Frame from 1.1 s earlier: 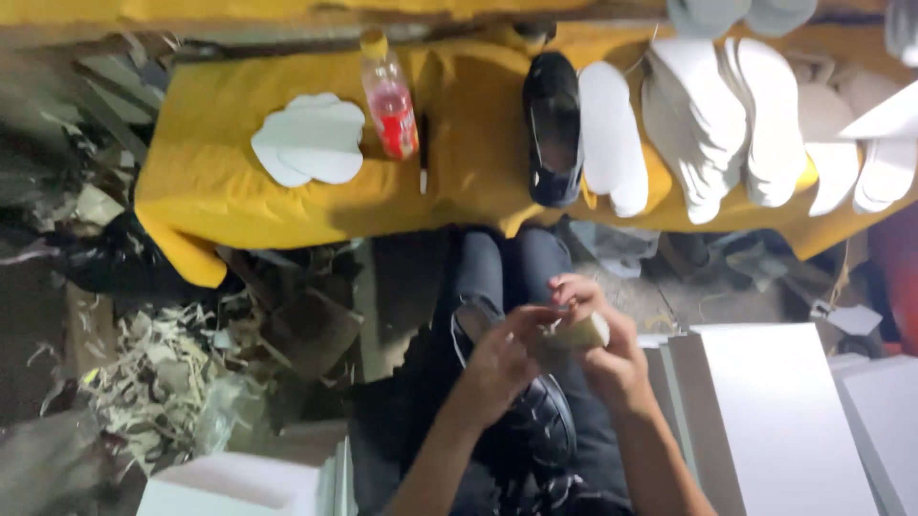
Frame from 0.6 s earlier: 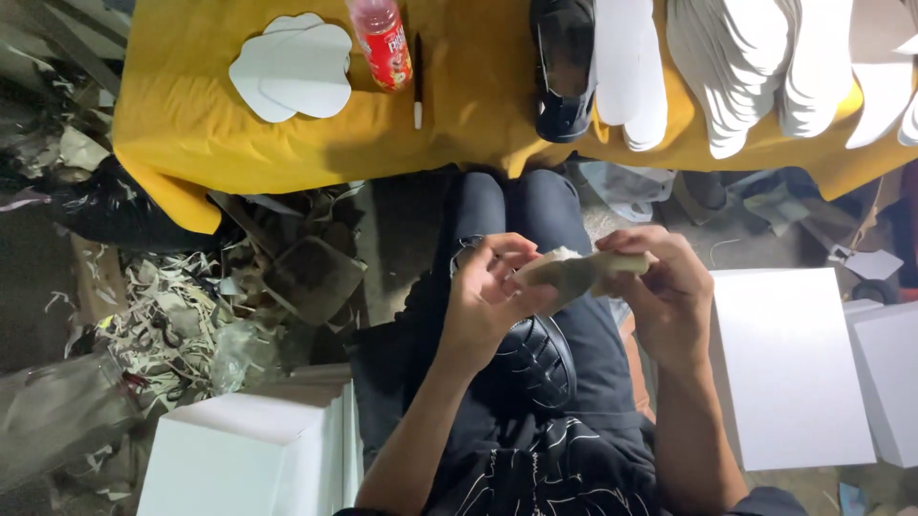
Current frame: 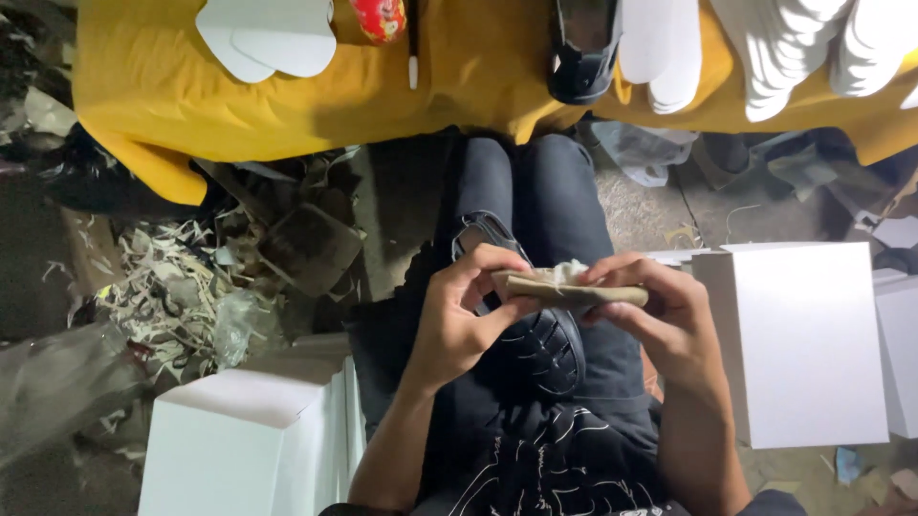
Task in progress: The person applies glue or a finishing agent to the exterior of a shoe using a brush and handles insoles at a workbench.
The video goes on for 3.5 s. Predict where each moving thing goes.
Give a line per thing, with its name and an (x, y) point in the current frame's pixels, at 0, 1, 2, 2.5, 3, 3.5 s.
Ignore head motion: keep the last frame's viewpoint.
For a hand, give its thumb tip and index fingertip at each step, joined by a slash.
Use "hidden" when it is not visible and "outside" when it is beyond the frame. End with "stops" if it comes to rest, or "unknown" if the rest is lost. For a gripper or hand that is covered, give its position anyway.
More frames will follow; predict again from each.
black leather sandal shoe: (522, 311) (522, 311) (493, 302) (495, 303) (521, 281) (527, 277)
beige rubber finishing pad: (571, 290) (589, 279) (515, 281) (519, 282) (585, 304) (557, 248)
left hand: (546, 305)/(533, 267) (549, 272)/(558, 250) (535, 332)/(508, 294) (528, 337)/(505, 289) (548, 274)/(529, 258) (545, 275)/(536, 226)
right hand: (595, 306)/(596, 296) (598, 291)/(619, 281) (520, 278)/(512, 271) (522, 281)/(514, 277) (574, 304)/(575, 289) (550, 232)/(553, 230)

